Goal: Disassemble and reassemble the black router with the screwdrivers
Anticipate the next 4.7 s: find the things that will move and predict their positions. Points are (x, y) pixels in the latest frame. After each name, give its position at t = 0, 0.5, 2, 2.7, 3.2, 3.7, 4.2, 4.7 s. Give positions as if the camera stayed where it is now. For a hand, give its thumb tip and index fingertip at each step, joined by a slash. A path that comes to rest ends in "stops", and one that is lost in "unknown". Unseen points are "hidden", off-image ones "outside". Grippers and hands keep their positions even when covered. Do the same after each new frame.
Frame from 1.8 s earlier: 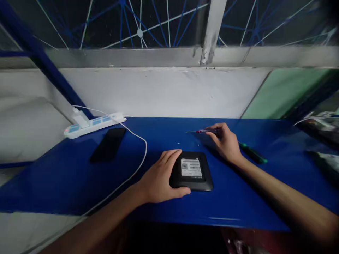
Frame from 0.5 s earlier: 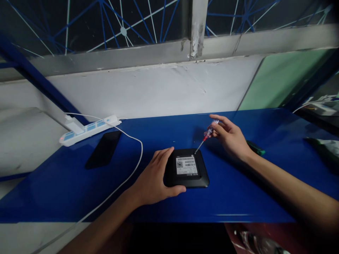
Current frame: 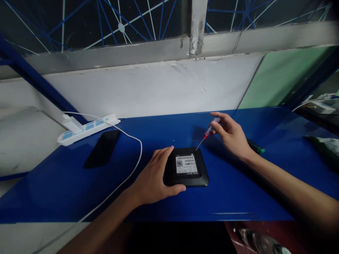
screwdriver with clear and red handle: (207, 134) (207, 131) (212, 127) (207, 147) (205, 149) (204, 133) (188, 135) (187, 137)
right hand: (211, 122)/(210, 115) (214, 122)/(214, 114) (220, 118)/(221, 108) (209, 130)/(205, 121) (206, 135)/(201, 126) (212, 124)/(214, 117) (196, 136)/(201, 132) (194, 138)/(198, 134)

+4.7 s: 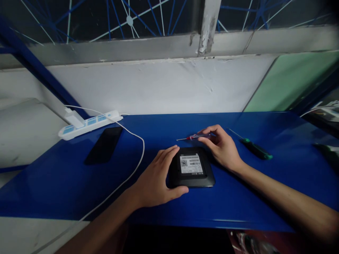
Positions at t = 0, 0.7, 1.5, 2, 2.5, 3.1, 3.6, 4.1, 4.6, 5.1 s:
screwdriver with clear and red handle: (193, 137) (198, 148) (195, 152) (197, 150) (216, 134) (214, 137) stops
right hand: (200, 138)/(204, 134) (209, 138)/(207, 129) (204, 142)/(201, 135) (207, 140)/(204, 130) (224, 125)/(226, 113) (220, 131)/(221, 116) (221, 129)/(224, 115) (224, 127)/(221, 114) (227, 127)/(221, 113) (223, 128)/(223, 115)

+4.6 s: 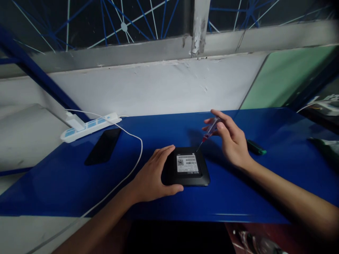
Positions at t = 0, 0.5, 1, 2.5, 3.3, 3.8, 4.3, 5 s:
screwdriver with clear and red handle: (207, 135) (207, 136) (207, 137) (208, 137) (207, 144) (205, 146) stops
left hand: (180, 187)/(176, 147) (181, 188)/(176, 148) (180, 188)/(175, 148) (180, 188)/(176, 147) (179, 179)/(172, 144) stops
right hand: (218, 125)/(212, 112) (214, 126)/(214, 114) (210, 129)/(214, 113) (206, 131)/(211, 118) (208, 133)/(210, 120) (209, 134)/(209, 123) (210, 134)/(208, 121) (208, 136)/(208, 127)

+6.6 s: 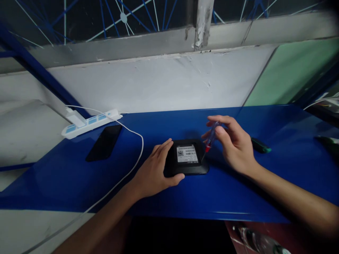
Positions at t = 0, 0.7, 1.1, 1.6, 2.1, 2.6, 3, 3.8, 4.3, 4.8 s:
screwdriver with clear and red handle: (209, 144) (209, 144) (210, 145) (208, 138) (194, 145) (192, 146) stops
left hand: (181, 175)/(174, 141) (181, 175)/(174, 141) (181, 175)/(174, 141) (185, 178)/(177, 140) (189, 183)/(179, 142) (189, 184)/(177, 142) (189, 182)/(177, 142) (188, 179)/(178, 142) stops
right hand: (216, 130)/(209, 119) (215, 130)/(209, 119) (208, 134)/(210, 118) (213, 130)/(222, 111) (199, 142)/(205, 124) (198, 145)/(202, 126) (201, 142)/(201, 123) (205, 137)/(199, 122) (201, 140)/(199, 126) (197, 141)/(197, 124)

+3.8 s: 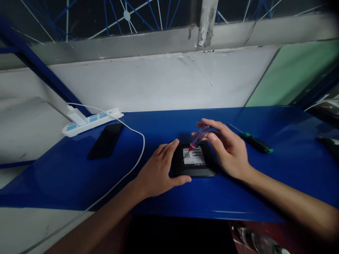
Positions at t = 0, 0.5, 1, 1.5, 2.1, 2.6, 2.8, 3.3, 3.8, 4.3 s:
screwdriver with clear and red handle: (194, 144) (195, 146) (194, 145) (194, 145) (195, 146) (215, 128) (221, 125) (217, 128) (216, 129) (214, 129)
right hand: (208, 136)/(203, 121) (204, 139)/(203, 126) (201, 141)/(201, 124) (206, 137)/(201, 122) (202, 139)/(202, 119) (222, 119)/(232, 111) (228, 114)/(233, 107) (223, 118)/(230, 109) (219, 120)/(226, 112) (221, 119)/(222, 108)

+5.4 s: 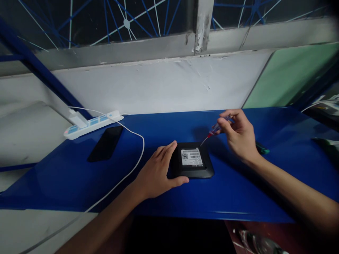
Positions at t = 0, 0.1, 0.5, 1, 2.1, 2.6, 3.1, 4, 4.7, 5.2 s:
screwdriver with clear and red handle: (214, 131) (211, 131) (213, 131) (212, 131) (212, 130) (212, 130) (212, 141) (212, 144) stops
right hand: (218, 119)/(221, 117) (217, 119)/(221, 114) (220, 118)/(220, 115) (224, 118)/(218, 113) (221, 118)/(220, 111) (221, 119)/(219, 107) (217, 128)/(213, 113) (220, 126)/(213, 121) (217, 126)/(212, 123) (213, 127)/(212, 119)

